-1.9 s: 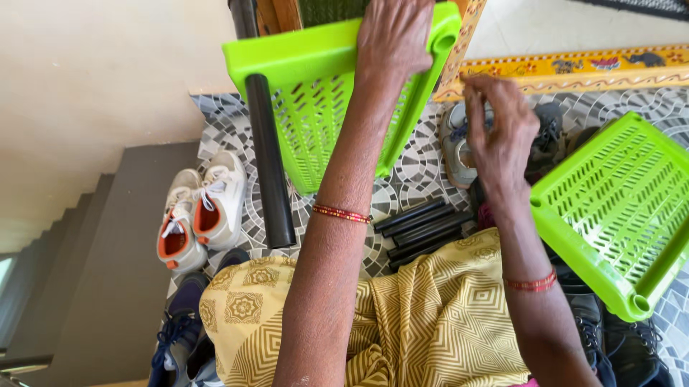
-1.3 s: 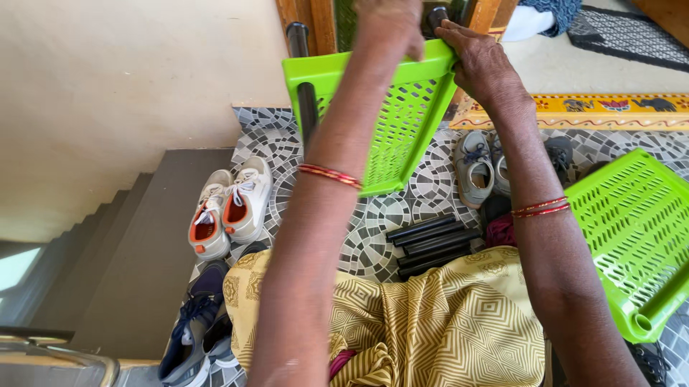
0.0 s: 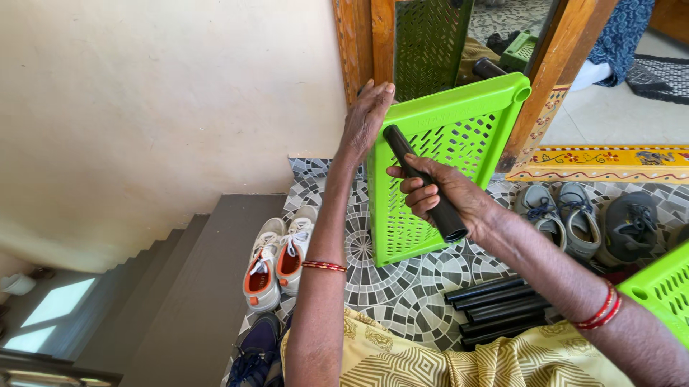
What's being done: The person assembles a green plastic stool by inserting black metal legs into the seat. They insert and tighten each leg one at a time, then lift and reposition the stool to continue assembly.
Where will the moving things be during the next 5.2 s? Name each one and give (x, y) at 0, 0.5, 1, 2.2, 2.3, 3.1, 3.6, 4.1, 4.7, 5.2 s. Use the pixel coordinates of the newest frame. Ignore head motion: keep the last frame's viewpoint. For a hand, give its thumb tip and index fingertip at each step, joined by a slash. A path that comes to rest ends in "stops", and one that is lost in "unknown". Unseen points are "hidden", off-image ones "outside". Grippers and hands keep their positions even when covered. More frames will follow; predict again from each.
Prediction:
green perforated plastic tray: (444, 167) (454, 160) (470, 167) (460, 167) (456, 165) (470, 175) (474, 161) (468, 183) (476, 187) (473, 178)
long black tube leg: (424, 183) (474, 189) (475, 183) (478, 189) (473, 183) (516, 216) (508, 205) (470, 194) (421, 194) (502, 206)
left hand: (388, 83)/(393, 98) (415, 84)/(413, 114) (427, 85)/(421, 104) (481, 114)/(448, 114) (473, 92)/(450, 97) (458, 167)/(446, 153) (460, 159)/(435, 150) (446, 156)/(437, 148) (370, 129)/(355, 128) (443, 166)/(432, 158)
right hand: (413, 158)/(394, 173) (451, 169)/(449, 187) (463, 154)/(446, 180) (456, 160)/(456, 181) (455, 156)/(453, 177) (491, 193)/(469, 210) (481, 193)/(487, 201) (471, 153)/(471, 158) (455, 148)/(469, 101) (491, 179)/(507, 155)

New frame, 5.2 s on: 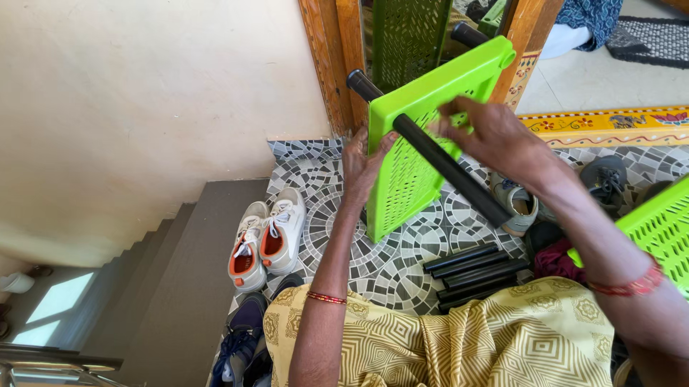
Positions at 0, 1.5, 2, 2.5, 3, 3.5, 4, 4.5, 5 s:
green perforated plastic tray: (422, 145) (361, 151) (387, 151) (394, 164) (404, 170) (413, 171) stops
long black tube leg: (450, 170) (373, 118) (321, 179) (326, 180) (327, 178) (319, 179) (324, 175) (321, 176) (327, 180)
right hand: (431, 143)/(448, 121) (415, 220)/(387, 227) (460, 192)/(442, 192) (461, 193)/(455, 190) (461, 201)/(457, 203) (395, 205)/(399, 199) (340, 222)/(339, 185) (340, 219)/(338, 183) (317, 189)/(325, 177)

